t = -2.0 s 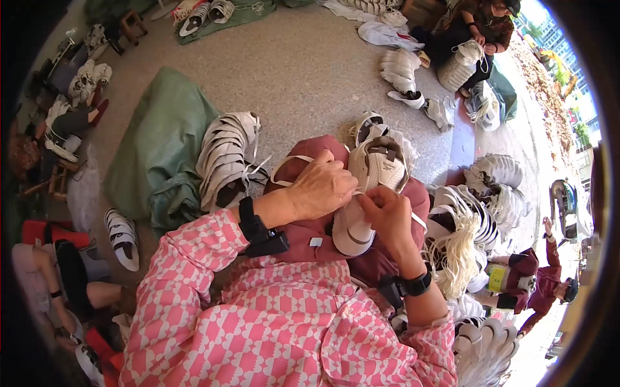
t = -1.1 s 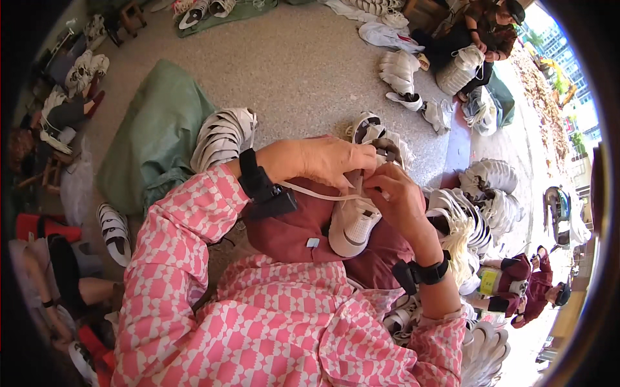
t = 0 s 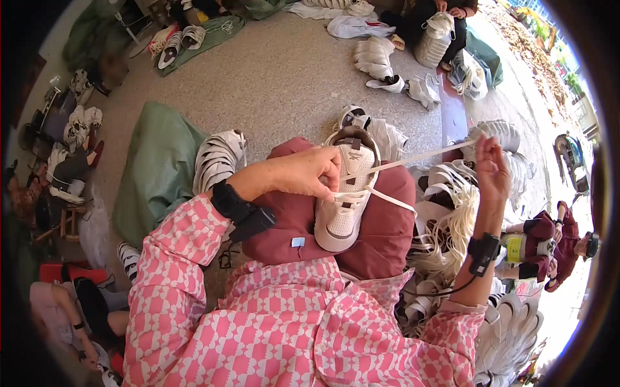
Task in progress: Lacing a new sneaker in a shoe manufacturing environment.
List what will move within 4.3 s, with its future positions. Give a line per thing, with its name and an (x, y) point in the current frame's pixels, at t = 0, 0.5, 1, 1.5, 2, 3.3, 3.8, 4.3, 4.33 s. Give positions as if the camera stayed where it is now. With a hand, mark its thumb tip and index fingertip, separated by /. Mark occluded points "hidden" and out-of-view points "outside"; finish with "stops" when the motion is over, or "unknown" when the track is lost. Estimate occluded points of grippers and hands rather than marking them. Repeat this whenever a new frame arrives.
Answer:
flat white shoelace: (368, 179) (373, 180) (358, 181) (346, 188) (351, 189) (347, 191) (324, 169) (341, 179) (343, 180)
left hand: (330, 199)/(331, 194) (336, 194)/(348, 171) (345, 178)/(343, 173) (185, 120)/(200, 109) (283, 141)/(294, 125) (344, 181)/(343, 170) (155, 100)/(152, 99) (327, 181)/(331, 174) (332, 182)/(338, 174)
right hand: (499, 150)/(497, 143) (542, 184)/(542, 175) (375, 205)/(378, 195) (520, 221)/(516, 220) (476, 200)/(478, 192) (367, 174)/(368, 169) (380, 163)/(379, 156) (370, 186)/(369, 181) (369, 188)/(368, 183)

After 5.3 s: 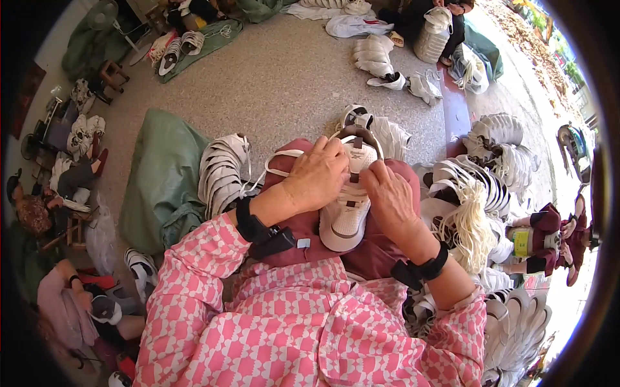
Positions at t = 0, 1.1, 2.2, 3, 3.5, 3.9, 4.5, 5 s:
left hand: (345, 175)/(341, 169) (280, 184)/(273, 207) (348, 169)/(346, 166) (343, 179)/(341, 176) (351, 177)/(346, 176) (348, 178)/(345, 173) (347, 176)/(350, 133) (340, 172)/(344, 139)
right hand: (369, 189)/(366, 179) (363, 155)/(367, 156) (363, 159)/(356, 149) (364, 159)/(359, 153) (363, 159)/(357, 154) (367, 180)/(359, 155) (384, 183)/(389, 167) (397, 170)/(394, 172)

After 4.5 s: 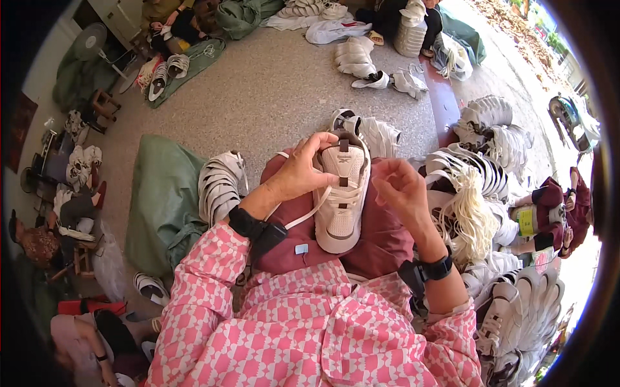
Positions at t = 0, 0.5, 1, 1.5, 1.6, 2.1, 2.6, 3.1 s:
flat white shoelace: (341, 191) (345, 187) (362, 184) (349, 184) (349, 185) (347, 187) (329, 191) (340, 185)
left hand: (337, 180)/(335, 138) (331, 177)/(330, 145) (325, 172)/(321, 148) (332, 186)/(331, 183) (333, 186)/(332, 183) (336, 201)/(332, 188) (320, 182)/(326, 172) (323, 187)/(330, 178)
right hand: (374, 182)/(378, 165) (386, 168)/(382, 170) (510, 180)/(510, 185) (390, 190)/(389, 172) (378, 193)/(377, 175) (367, 187)/(364, 166) (363, 189)/(354, 169) (360, 179)/(353, 177)

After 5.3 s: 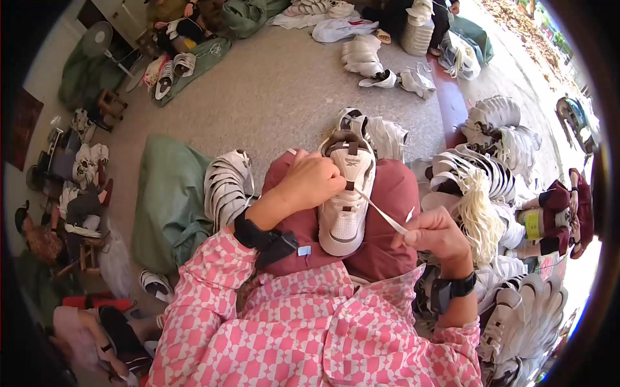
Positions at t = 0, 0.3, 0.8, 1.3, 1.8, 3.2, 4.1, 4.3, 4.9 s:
flat white shoelace: (362, 193) (367, 187) (369, 187) (362, 188) (361, 190) (334, 167) (318, 172) (313, 177) (340, 182)
left hand: (339, 180)/(328, 188) (341, 178)/(333, 184) (358, 176)/(364, 170) (360, 179)/(356, 175) (359, 181)/(358, 175) (225, 87)/(220, 82) (242, 149)/(254, 150) (199, 163)/(208, 161) (214, 156)/(227, 157)
right hand: (405, 234)/(397, 242) (498, 204)/(480, 206) (515, 205)/(513, 199) (389, 181)/(386, 180) (381, 187)/(378, 186) (389, 173)/(375, 163) (353, 173)/(351, 167) (350, 179)/(348, 173) (473, 178)/(477, 175)

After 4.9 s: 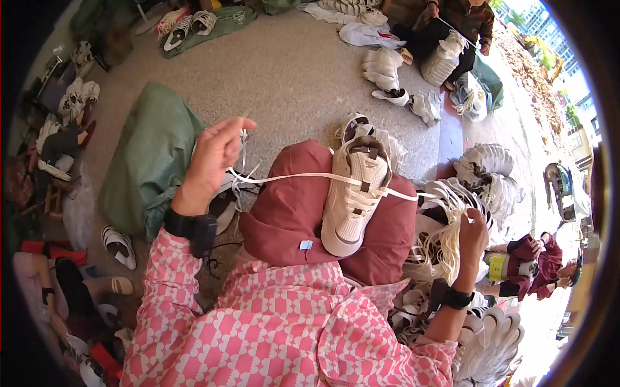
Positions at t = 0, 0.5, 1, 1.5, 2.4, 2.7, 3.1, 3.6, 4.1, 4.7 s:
flat white shoelace: (354, 184) (347, 184) (348, 190) (339, 189) (367, 184) (371, 183) (366, 191) (365, 184) (365, 194) (387, 177)
left hand: (231, 122)/(245, 127) (337, 180)/(332, 180) (338, 178)/(344, 164) (342, 181)/(353, 165) (348, 188)/(343, 181) (341, 193)/(335, 185) (347, 193)/(341, 186) (365, 184)/(364, 163) (374, 167)/(373, 158) (377, 138)/(391, 125)
right hand: (465, 211)/(468, 209) (356, 190)/(353, 185) (374, 172)/(374, 167) (354, 182)/(352, 174) (453, 150)/(449, 144) (482, 168)/(479, 160) (388, 203)/(393, 191) (376, 139)/(359, 142) (389, 185)/(380, 185) (462, 168)/(444, 164)

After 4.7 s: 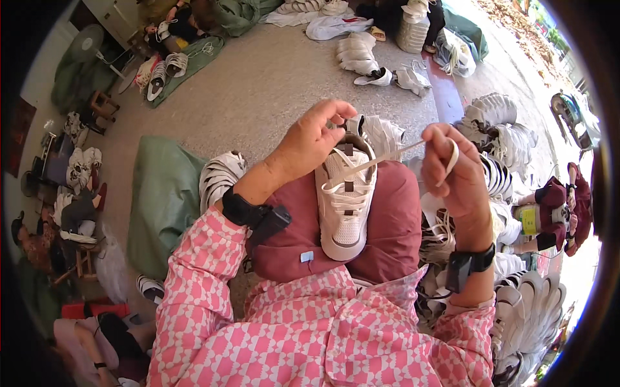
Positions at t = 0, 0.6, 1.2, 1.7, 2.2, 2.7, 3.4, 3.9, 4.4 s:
flat white shoelace: (359, 171) (365, 177) (364, 180) (347, 177) (339, 177) (339, 177) (347, 181) (348, 180) (340, 182)
left hand: (345, 133)/(356, 114) (348, 176)/(348, 167) (343, 174)/(341, 166) (240, 174)/(239, 174) (214, 171)/(218, 169) (192, 154)/(202, 149) (318, 178)/(314, 178) (327, 171)/(322, 173) (327, 175)/(323, 173)
right hand: (439, 135)/(418, 138) (445, 148)/(428, 147) (440, 153)/(433, 148) (447, 151)/(438, 145) (388, 181)/(384, 190) (383, 177)/(382, 191) (383, 173)/(384, 184) (383, 174)/(384, 183) (346, 168)/(343, 162)

